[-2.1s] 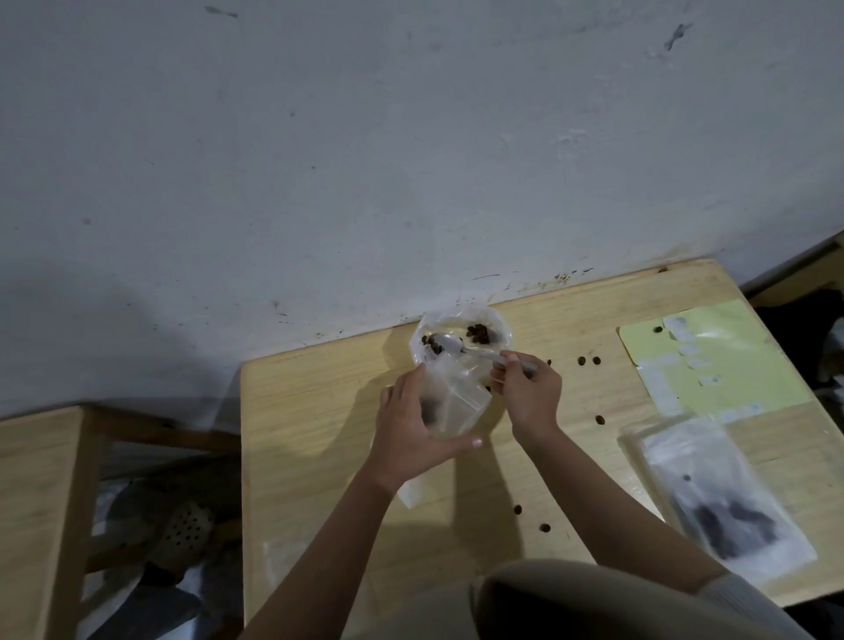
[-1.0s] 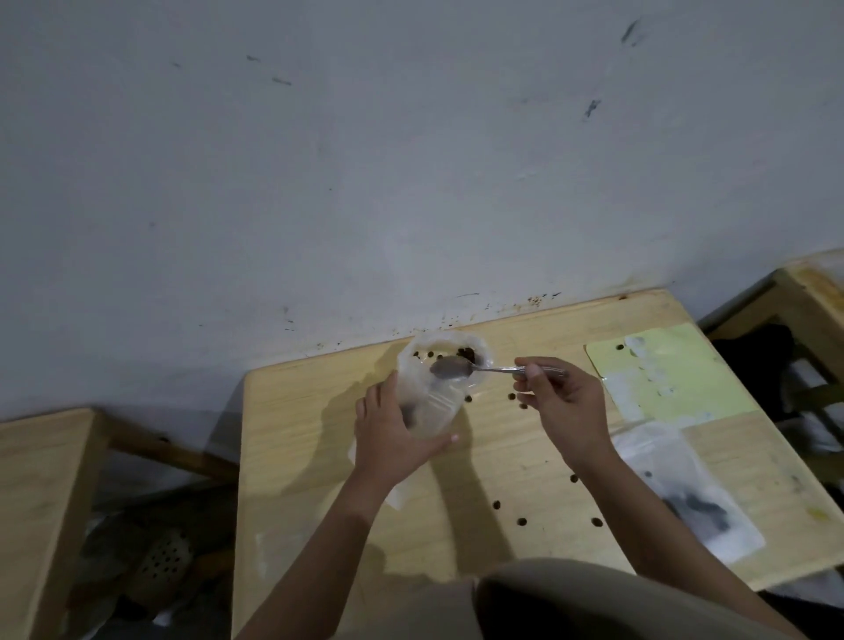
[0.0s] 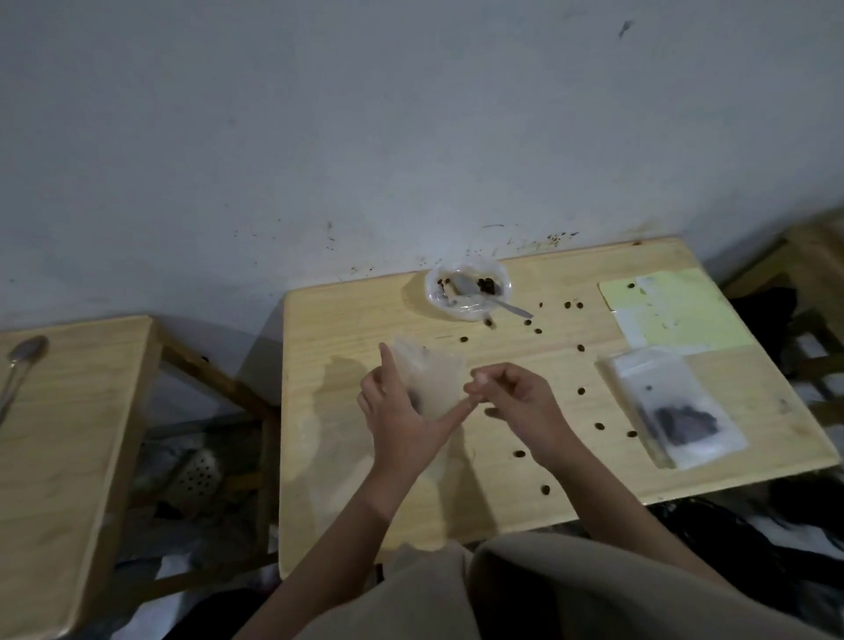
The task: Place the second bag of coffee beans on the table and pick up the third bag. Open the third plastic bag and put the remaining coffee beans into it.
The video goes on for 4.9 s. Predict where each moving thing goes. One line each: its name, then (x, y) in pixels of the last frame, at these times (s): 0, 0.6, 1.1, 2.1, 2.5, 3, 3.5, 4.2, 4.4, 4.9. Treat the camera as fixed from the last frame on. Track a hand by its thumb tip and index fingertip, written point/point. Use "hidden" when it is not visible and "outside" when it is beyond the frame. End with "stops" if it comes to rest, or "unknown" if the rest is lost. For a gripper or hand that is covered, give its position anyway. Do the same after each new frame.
translucent zip bag of coffee beans: (427, 383) (464, 397) (494, 420) (604, 383) (643, 393) (681, 403) (659, 409) (683, 410) stops
translucent plastic zip bag: (336, 472) (336, 472) (336, 472) (336, 472) (336, 472) (336, 472) (336, 472) (336, 472) (346, 466) (351, 453)
left hand: (479, 402)/(382, 342) (428, 365)/(427, 364) (454, 377)/(460, 389) (618, 354)/(619, 348) (649, 347)/(655, 348) (660, 357)/(661, 368) (635, 377)/(618, 358) (362, 420)/(351, 417) (331, 449)/(304, 437) (310, 429)/(299, 411)
right hand: (474, 380)/(473, 380) (510, 384)/(504, 379) (535, 386)/(543, 394) (634, 357)/(635, 350) (703, 356)/(705, 364) (730, 393)/(748, 380) (691, 397)/(698, 385) (438, 398)/(434, 391) (384, 415)/(383, 406) (371, 396)/(373, 399)

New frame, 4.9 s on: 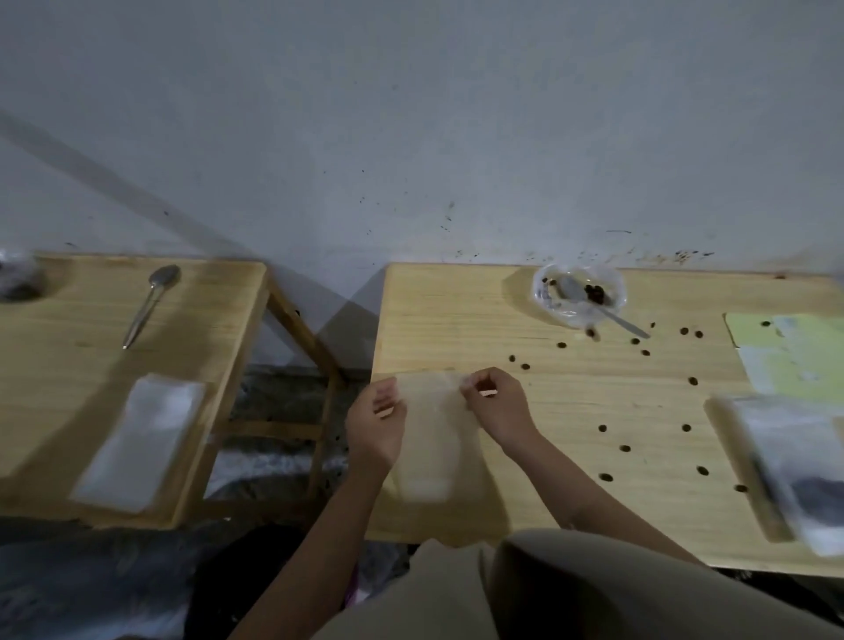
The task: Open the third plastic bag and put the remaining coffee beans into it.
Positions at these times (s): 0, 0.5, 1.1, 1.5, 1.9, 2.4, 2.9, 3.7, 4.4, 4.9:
translucent plastic zip bag: (433, 434) (504, 360) (553, 355) (548, 373) (574, 381) (562, 361) (555, 368) (567, 363) (552, 328) (582, 325)
left hand: (401, 402)/(392, 382) (497, 335)/(473, 324) (544, 334)/(532, 326) (556, 342)/(567, 329) (599, 357)/(582, 332) (584, 417)/(525, 310) (572, 424)/(504, 317) (597, 393)/(557, 314) (593, 340)/(549, 282) (619, 350)/(578, 268)
right hand: (464, 384)/(467, 387) (522, 350)/(530, 362) (560, 344)/(571, 357) (592, 343)/(568, 344) (590, 345)/(581, 344) (599, 350)/(607, 337) (589, 360)/(602, 339) (591, 342)/(604, 341) (622, 298)/(618, 298) (623, 313)/(614, 311)

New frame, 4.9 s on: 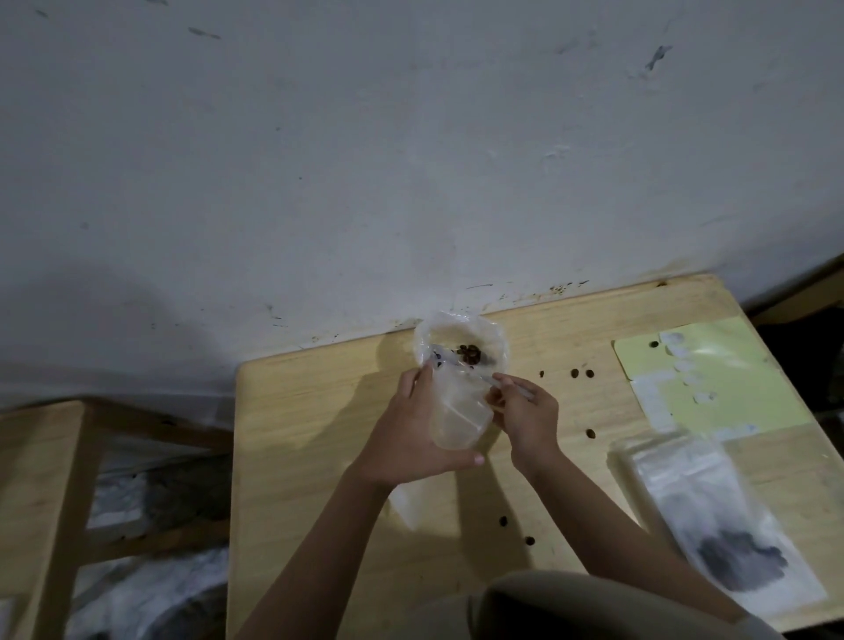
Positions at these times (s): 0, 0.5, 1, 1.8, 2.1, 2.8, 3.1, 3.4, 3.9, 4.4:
metal spoon: (480, 373) (485, 366) (497, 370) (493, 375) (486, 358) (482, 372) (479, 360) (491, 352) (482, 379) (462, 364)
translucent plastic zip bag: (448, 422) (431, 424) (423, 431) (425, 425) (447, 427) (447, 444) (439, 441) (430, 433) (430, 431) (440, 425)
clear plastic bowl: (460, 347) (441, 355) (446, 373) (435, 364) (447, 356) (449, 364) (441, 361) (432, 358) (432, 358) (442, 354)
left hand: (487, 457)/(434, 350) (471, 446)/(409, 359) (460, 461)/(411, 372) (468, 450)/(399, 361) (491, 459)/(416, 368) (484, 483)/(421, 382) (472, 474)/(411, 379) (464, 462)/(401, 376) (466, 454)/(397, 372) (474, 461)/(407, 366)
right hand: (501, 380)/(492, 378) (517, 375)/(506, 370) (534, 365)/(520, 366) (517, 371)/(504, 366) (513, 377)/(504, 369) (513, 376)/(503, 374) (516, 362)/(504, 360) (532, 349)/(519, 350) (520, 370)/(506, 371) (486, 360)/(476, 356)

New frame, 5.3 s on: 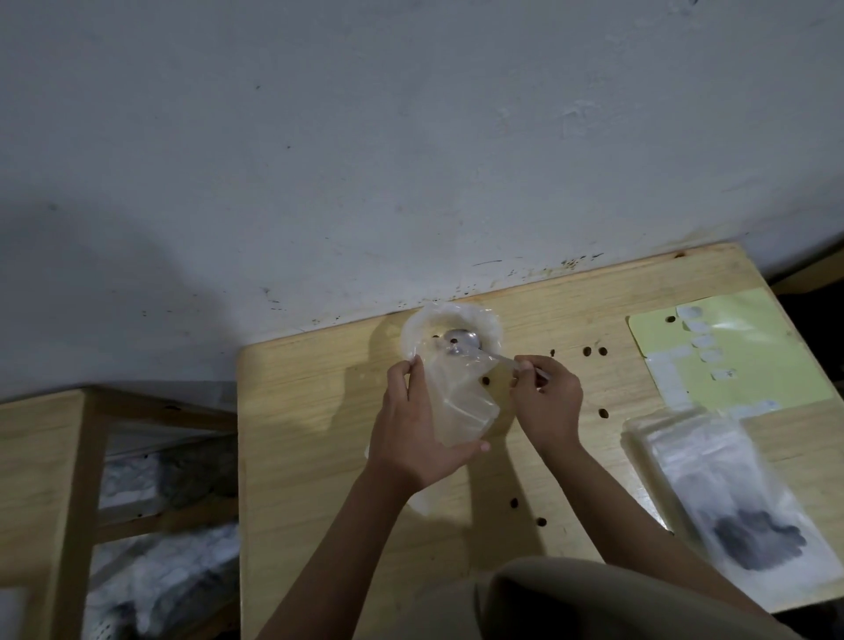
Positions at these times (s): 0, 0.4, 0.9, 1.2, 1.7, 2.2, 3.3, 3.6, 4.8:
metal spoon: (493, 356) (487, 358) (495, 348) (502, 342) (506, 358) (508, 326) (506, 342) (514, 354) (524, 337)
translucent plastic zip bag: (455, 409) (450, 420) (432, 421) (431, 421) (432, 414) (437, 408) (458, 425) (461, 424) (470, 412)
clear plastic bowl: (452, 338) (450, 341) (439, 340) (439, 340) (439, 340) (439, 340) (467, 347) (476, 351) (485, 331)
left hand: (491, 441)/(416, 347) (487, 451)/(420, 353) (469, 450)/(404, 359) (463, 451)/(401, 358) (466, 439)/(401, 354) (471, 435)/(401, 349) (498, 452)/(434, 362) (503, 446)/(439, 362) (514, 418)/(450, 351)
right hand: (527, 364)/(514, 361) (517, 357)/(502, 357) (527, 356)/(518, 353) (538, 349)/(530, 347) (549, 350)/(536, 354) (544, 329)/(531, 325) (535, 325)/(528, 335) (547, 335)/(531, 352) (556, 346)/(541, 344)

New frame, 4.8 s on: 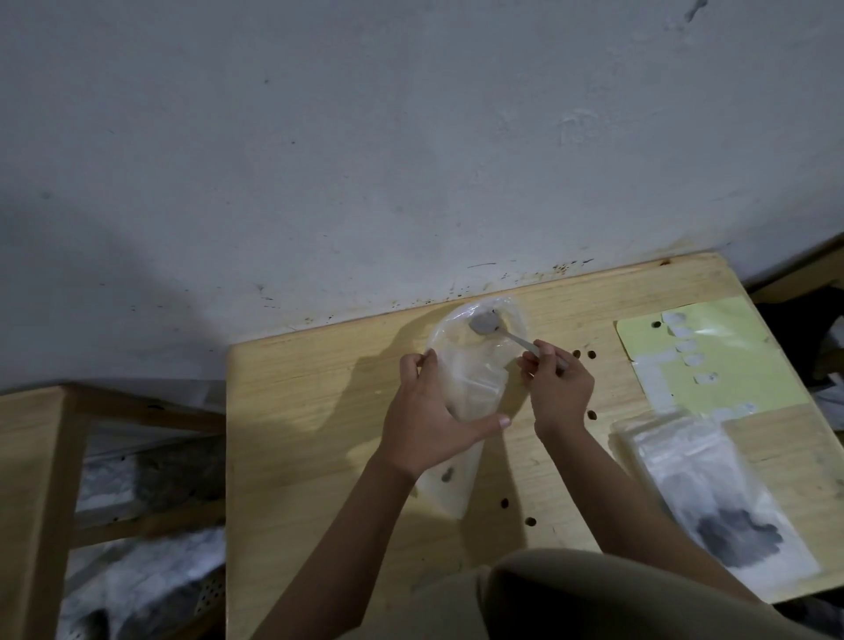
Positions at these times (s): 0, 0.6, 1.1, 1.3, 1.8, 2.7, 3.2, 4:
translucent plastic zip bag: (464, 412) (448, 392) (443, 398) (445, 398) (463, 393) (474, 405) (465, 397) (440, 394)
clear plastic bowl: (479, 333) (464, 334) (459, 334) (459, 334) (468, 328) (477, 327) (471, 327) (460, 334)
left hand: (508, 418)/(444, 351) (491, 415)/(419, 342) (485, 421)/(413, 337) (487, 420)/(415, 337) (504, 409)/(429, 340) (517, 419)/(436, 342) (505, 415)/(431, 338) (473, 426)/(412, 331)
right hand: (548, 348)/(533, 347) (570, 342)/(549, 347) (587, 327)/(565, 339) (568, 331)/(548, 337) (516, 320)/(515, 333) (515, 332)/(522, 333) (533, 343)/(535, 337) (567, 341)/(565, 341)

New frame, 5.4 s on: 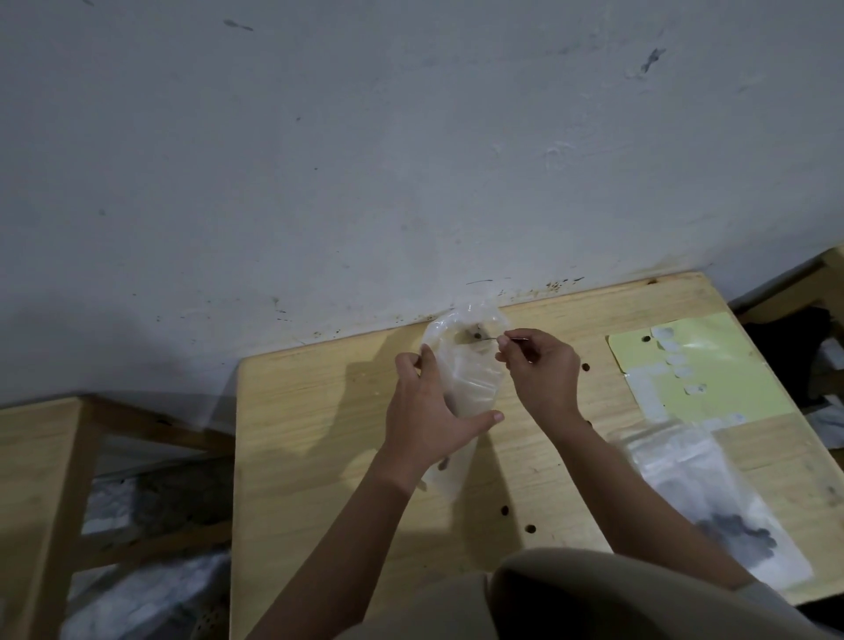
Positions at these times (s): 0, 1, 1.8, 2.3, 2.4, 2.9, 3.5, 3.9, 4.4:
metal spoon: (493, 339) (512, 339) (502, 331) (494, 326) (497, 326) (501, 340) (499, 344) (502, 333) (548, 338)
translucent plastic zip bag: (463, 396) (451, 381) (459, 386) (448, 374) (446, 371) (433, 381) (432, 393) (432, 399) (429, 410)
clear plastic bowl: (467, 337) (465, 335) (468, 336) (455, 326) (453, 326) (449, 342) stops
left hand: (505, 414)/(430, 342) (490, 401)/(420, 328) (495, 405)/(426, 328) (482, 392)/(413, 320) (479, 390)/(411, 319) (468, 405)/(401, 326) (465, 417)/(403, 334) (467, 419)/(404, 340) (466, 434)/(394, 352)
right hand: (505, 339)/(504, 336) (541, 346)/(533, 338) (530, 330)/(525, 330) (512, 331)/(508, 327) (520, 331)/(515, 326) (538, 349)/(529, 343) (541, 344)/(529, 338) (548, 337)/(531, 326) (574, 354)/(574, 335)

